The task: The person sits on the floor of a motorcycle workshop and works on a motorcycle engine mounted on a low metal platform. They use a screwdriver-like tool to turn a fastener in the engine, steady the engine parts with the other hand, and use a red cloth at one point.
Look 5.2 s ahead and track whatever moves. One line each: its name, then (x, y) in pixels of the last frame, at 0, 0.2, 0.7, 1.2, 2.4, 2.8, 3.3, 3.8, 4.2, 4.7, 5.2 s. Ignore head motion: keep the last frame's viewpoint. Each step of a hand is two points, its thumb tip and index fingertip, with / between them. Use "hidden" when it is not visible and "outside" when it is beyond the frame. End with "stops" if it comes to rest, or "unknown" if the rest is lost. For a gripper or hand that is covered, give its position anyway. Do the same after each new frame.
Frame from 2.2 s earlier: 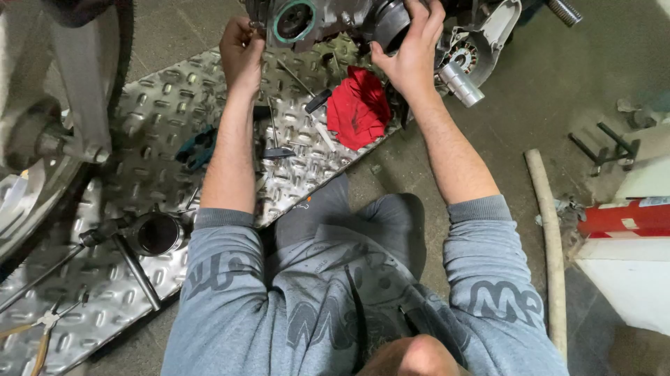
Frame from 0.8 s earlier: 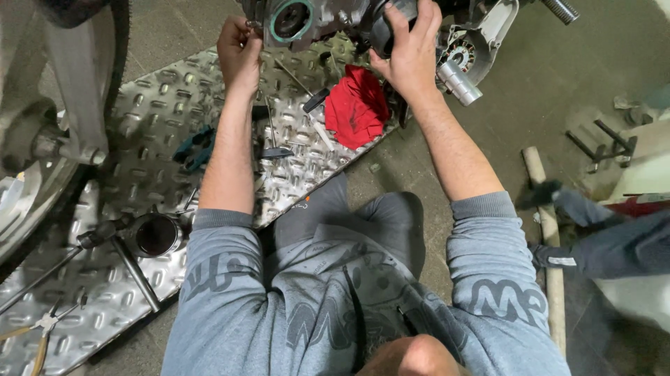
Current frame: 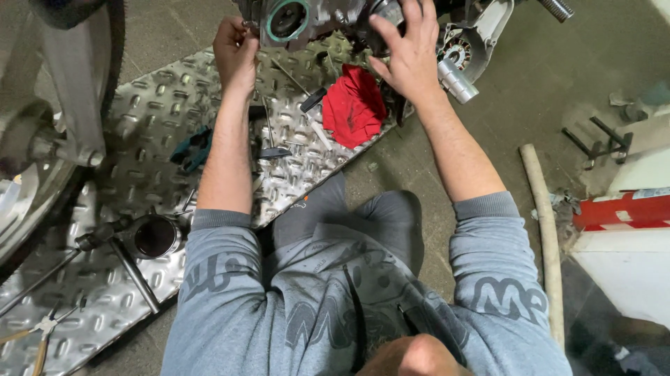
right hand: (376, 63)/(378, 19) (376, 37)/outside (369, 40)/outside (368, 42)/outside (371, 53)/outside (373, 54)/(389, 4) (363, 43)/outside (371, 30)/outside (369, 36)/outside (368, 38)/outside (369, 43)/outside

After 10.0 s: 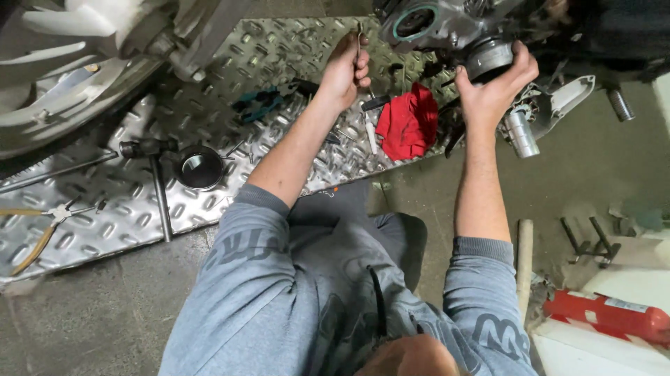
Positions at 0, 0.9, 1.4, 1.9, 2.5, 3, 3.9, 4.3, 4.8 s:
black T-handle wrench: (333, 136) (333, 136) (333, 136) (333, 136) (333, 136) (333, 136) (323, 127) (364, 114) (418, 93)
small silver spanner: (358, 46) (373, 43) (377, 40) (376, 42) hidden hidden (297, 118) (295, 124) (295, 124)
round metal flywheel rotor: (489, 60) (485, 58) (485, 58) (489, 60) (506, 65) (503, 81) (509, 80) stops
left hand: (353, 36)/(364, 43) (377, 39)/(384, 40) (384, 52)/(371, 32) (376, 52)/(369, 28) (377, 45)/(375, 42) (342, 53)/(338, 47) (293, 112)/(288, 101) (354, 104)/(366, 115) (407, 78)/(417, 92)
right hand: (464, 74)/(522, 42) (465, 76)/(522, 43) (467, 78)/(524, 44) (467, 79)/(521, 44) (470, 84)/(525, 50) (465, 95)/(523, 74) (315, 152)/(320, 137) (372, 149)/(376, 127) (427, 135)/(437, 107)

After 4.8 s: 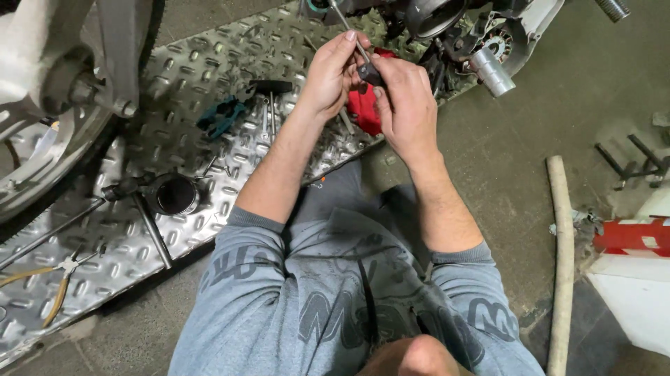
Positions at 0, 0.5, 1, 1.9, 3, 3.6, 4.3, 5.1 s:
black T-handle wrench: (359, 48) (353, 41) (360, 45) (335, 40) (358, 24) (352, 22) (368, 29) (352, 25)
left hand: (349, 34)/(364, 45) (339, 22)/(357, 26) (336, 17)/(352, 24) (421, 30)/(416, 15) (355, 28)/(343, 23) outside/(411, 6) (418, 16)/(414, 24) (399, 20)/(411, 12)
right hand: (379, 90)/(377, 58) (376, 78)/(362, 46) (365, 68)/(383, 22) (348, 76)/(350, 60) (367, 47)/(375, 42) (368, 49)/(367, 34) (377, 59)/(376, 51) (347, 56)/(352, 38)

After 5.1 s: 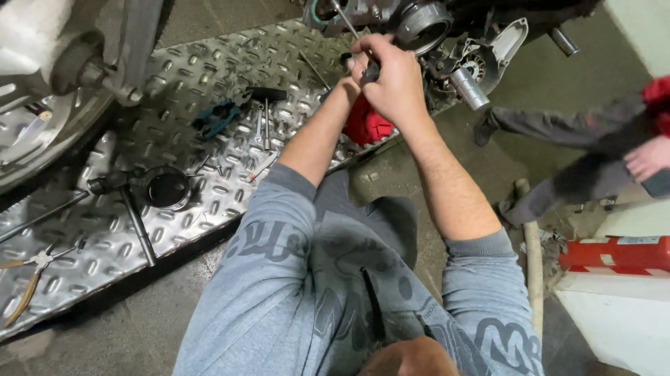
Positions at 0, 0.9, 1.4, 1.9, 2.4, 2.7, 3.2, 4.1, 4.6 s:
black T-handle wrench: (358, 40) (363, 41) (367, 53) (365, 58) (362, 56) (363, 57) (358, 60) (348, 52) (349, 51)
left hand: (392, 47)/(402, 41) (345, 31)/(362, 38) (355, 37)/(369, 49) (351, 36)/(365, 48) (347, 33)/(362, 46) (348, 32)/(363, 45) (340, 31)/(356, 46) (332, 30)/(350, 38) (390, 47)/(394, 48)
right hand: (352, 65)/(357, 50) (369, 75)/(386, 70) (364, 107)/(378, 77) (372, 98)/(399, 46) (347, 128)/(357, 77) (345, 134)/(352, 83) (359, 90)/(378, 82) (362, 78)/(358, 68) (358, 82)/(353, 66)

